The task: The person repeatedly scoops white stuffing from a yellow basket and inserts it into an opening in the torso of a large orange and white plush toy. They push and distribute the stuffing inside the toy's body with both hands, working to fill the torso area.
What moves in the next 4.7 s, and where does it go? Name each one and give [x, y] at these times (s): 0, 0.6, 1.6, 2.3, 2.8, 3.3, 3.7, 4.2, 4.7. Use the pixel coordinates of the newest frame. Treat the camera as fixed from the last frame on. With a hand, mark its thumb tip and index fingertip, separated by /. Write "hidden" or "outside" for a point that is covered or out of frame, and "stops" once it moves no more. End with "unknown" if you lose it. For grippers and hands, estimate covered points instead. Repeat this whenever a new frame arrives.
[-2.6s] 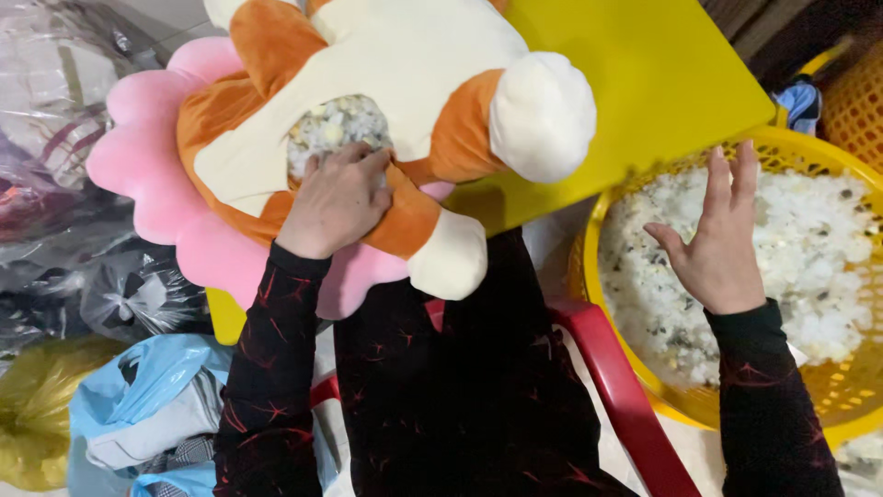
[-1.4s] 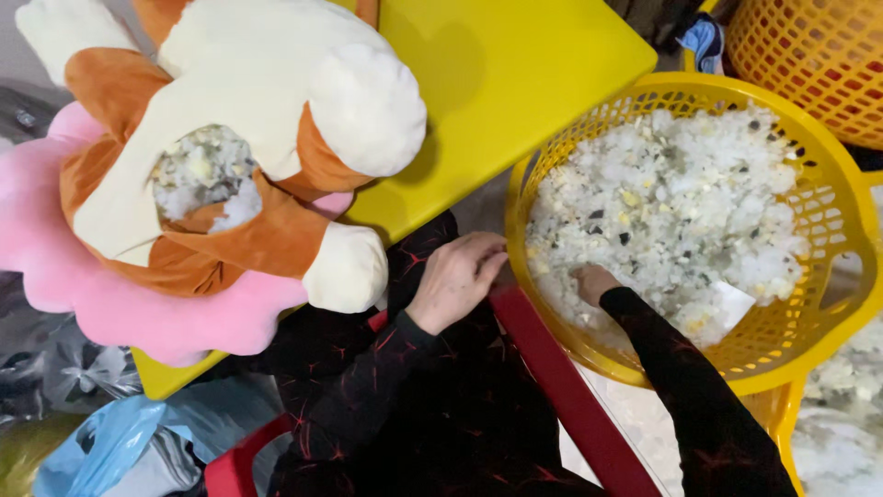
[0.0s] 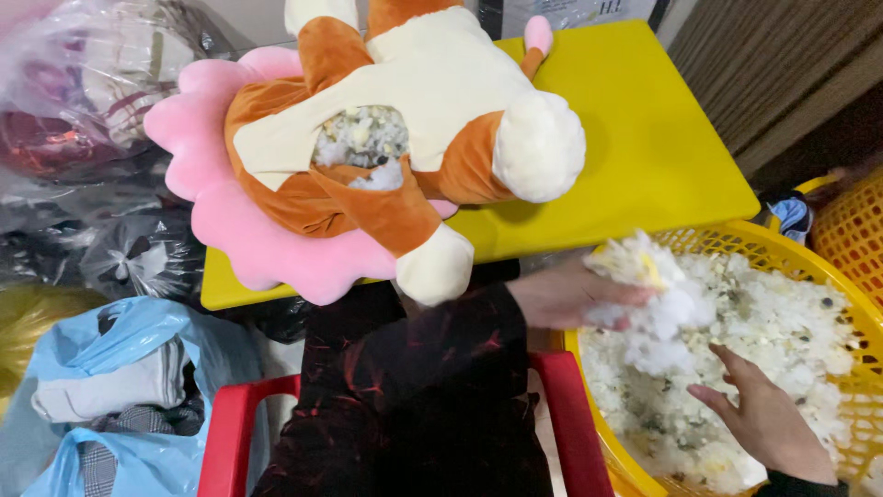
orange and white plush lion: [370, 138] [402, 137] [423, 143] [418, 143] [416, 133] [421, 130] [403, 134] [396, 130] [406, 138]
handful of white stuffing: [648, 301] [369, 136] [397, 133] hidden hidden hidden hidden hidden hidden
left hand: [634, 296]/[653, 287] [368, 157]/[339, 72] [384, 151]/[382, 148] [369, 158]/[321, 81] [342, 108]/[322, 66] [346, 90]/[330, 67] [373, 154]/[368, 94] [383, 127]/[333, 60] [384, 172]/[397, 142]
right hand: [697, 390]/[720, 351] [395, 165]/[387, 133] [405, 127]/[399, 97] [385, 89]/[369, 38] [371, 126]/[353, 34] [373, 108]/[359, 36] [395, 142]/[392, 53] [377, 155]/[385, 56] [401, 179]/[415, 142]

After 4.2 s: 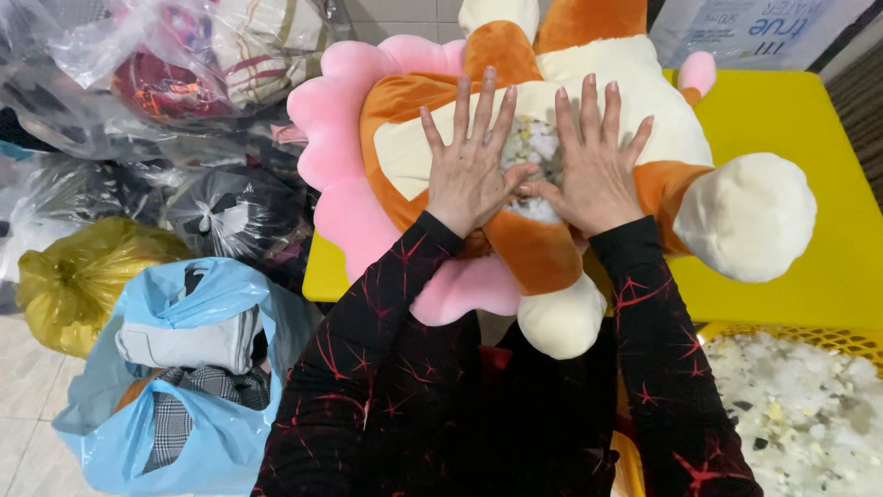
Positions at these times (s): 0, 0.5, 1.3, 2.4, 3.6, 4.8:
orange and white plush lion: [531, 159] [533, 165] [528, 157] [543, 163] [493, 160] [493, 160]
left hand: [542, 166]/[509, 86] [516, 205]/[537, 176] [510, 159]/[510, 139] [512, 159]/[514, 133] [753, 477]/[763, 455] outside/[864, 464]
right hand: [519, 190]/[564, 90] [539, 221]/[564, 183] [541, 145]/[533, 68] [558, 119]/[542, 87] outside outside

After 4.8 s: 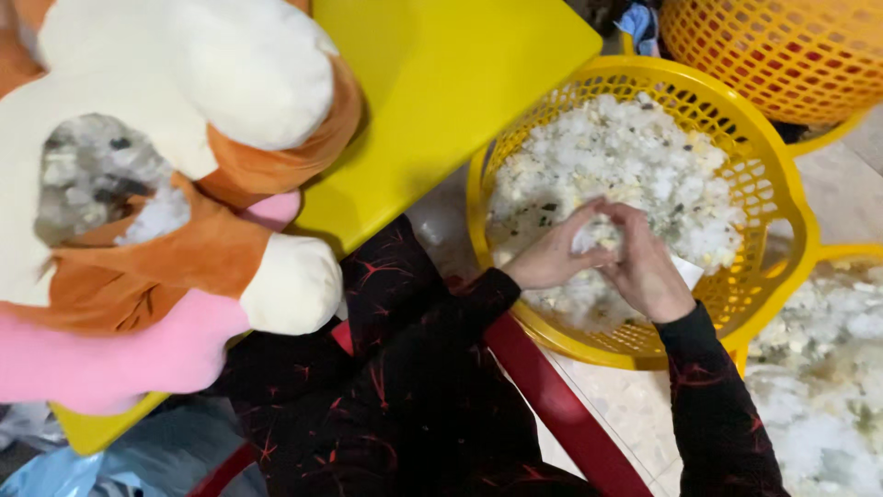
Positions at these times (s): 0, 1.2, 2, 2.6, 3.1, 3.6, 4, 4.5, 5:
orange and white plush lion: [131, 186] [131, 186] [155, 152] [167, 156] [199, 154] [185, 151] [197, 155] [186, 145] [250, 163]
handful of white stuffing: [597, 239] [146, 177] [50, 179] [97, 164] [110, 193] hidden hidden hidden hidden
left hand: [611, 257]/[601, 200] [126, 172]/[96, 130] [50, 205]/outside [93, 205]/[77, 195] [92, 227]/[62, 213] [98, 203]/[68, 191] [84, 147]/outside [37, 106]/outside [99, 96]/[90, 140]
right hand: [595, 258]/[607, 205] [214, 212]/[118, 130] [90, 158]/[54, 147] [111, 128]/[95, 125] [158, 184]/[152, 176] [161, 182]/[158, 158] [160, 128]/[54, 56] [153, 119]/[36, 58] [197, 32]/outside

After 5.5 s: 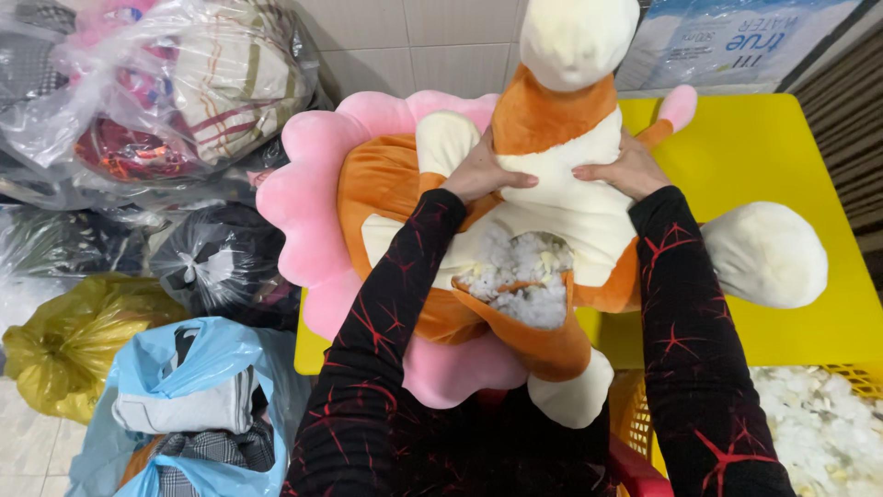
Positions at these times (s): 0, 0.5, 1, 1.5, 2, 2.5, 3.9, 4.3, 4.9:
left hand: [536, 182]/[516, 114] [545, 185]/[537, 139] [550, 147]/[525, 139] [435, 155]/[415, 179] [473, 182]/[465, 150] [452, 159]/[455, 160] [471, 162]/[446, 111] [459, 157]/[464, 162] [469, 169]/[471, 152]
right hand: [580, 176]/[592, 129] [570, 181]/[574, 149] [580, 148]/[600, 146] [576, 137]/[554, 117] [506, 178]/[497, 115] [472, 155]/[483, 159] [468, 171]/[522, 73] [469, 161]/[472, 151] [480, 161]/[484, 161]

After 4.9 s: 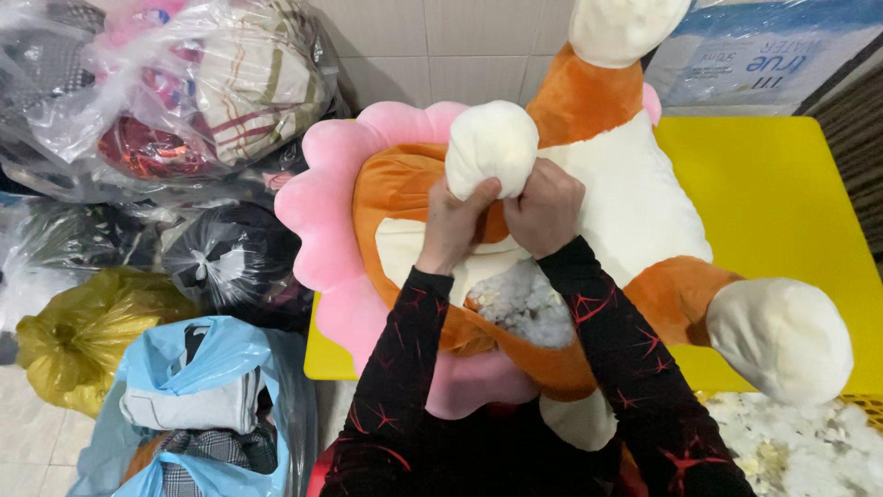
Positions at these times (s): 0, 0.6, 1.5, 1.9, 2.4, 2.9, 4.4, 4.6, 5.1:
orange and white plush lion: [538, 248] [530, 246] [527, 235] [524, 246] [522, 231] [521, 234] [517, 231] stops
left hand: [495, 184]/[497, 167] [448, 131]/[401, 102] [449, 229]/[446, 233] [499, 231]/[460, 179] [435, 190]/[436, 131] [472, 235]/[450, 160] [485, 198]/[481, 173] [483, 187]/[476, 167] [461, 172]/[459, 180]
right hand: [507, 177]/[512, 177] [517, 207]/[532, 126] [490, 167]/[501, 119] [544, 238]/[524, 154] [549, 252]/[560, 176] [511, 211]/[518, 157] [499, 182]/[502, 137] [491, 185]/[498, 135] [474, 175]/[476, 156]

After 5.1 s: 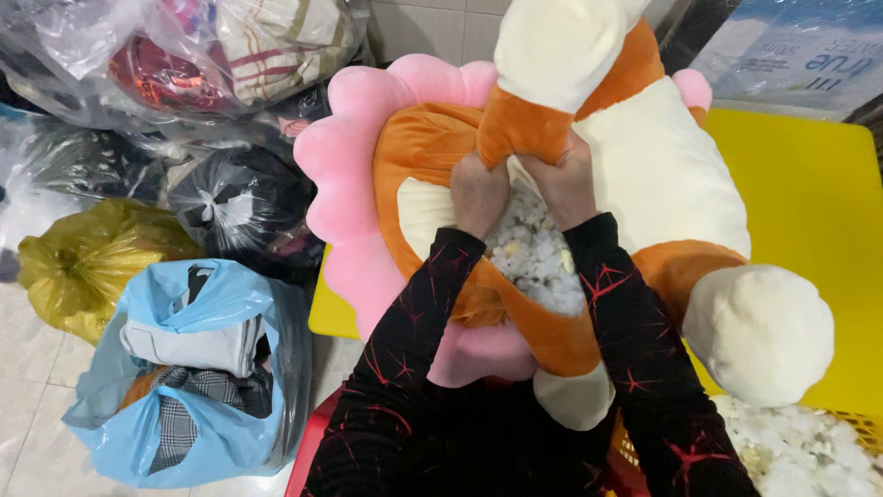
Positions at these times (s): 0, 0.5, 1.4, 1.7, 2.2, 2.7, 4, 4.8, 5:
orange and white plush lion: [552, 214] [560, 218] [569, 225] [566, 223] [563, 222] [557, 223] [573, 226] [565, 229] [560, 221]
left hand: [505, 150]/[501, 158] [517, 161]/[514, 156] [512, 157]/[514, 151] [500, 158]/[502, 163] [507, 183]/[501, 169] [482, 170]/[487, 165] [505, 138]/[465, 87] [523, 208]/[505, 113] [522, 220]/[480, 112]
right hand: [520, 153]/[525, 134] [518, 160]/[520, 130] [531, 165]/[530, 132] [520, 159]/[531, 147] [524, 167]/[531, 162] [505, 164]/[522, 150] [627, 214]/[642, 182] [577, 219]/[621, 153] [534, 160]/[534, 105]

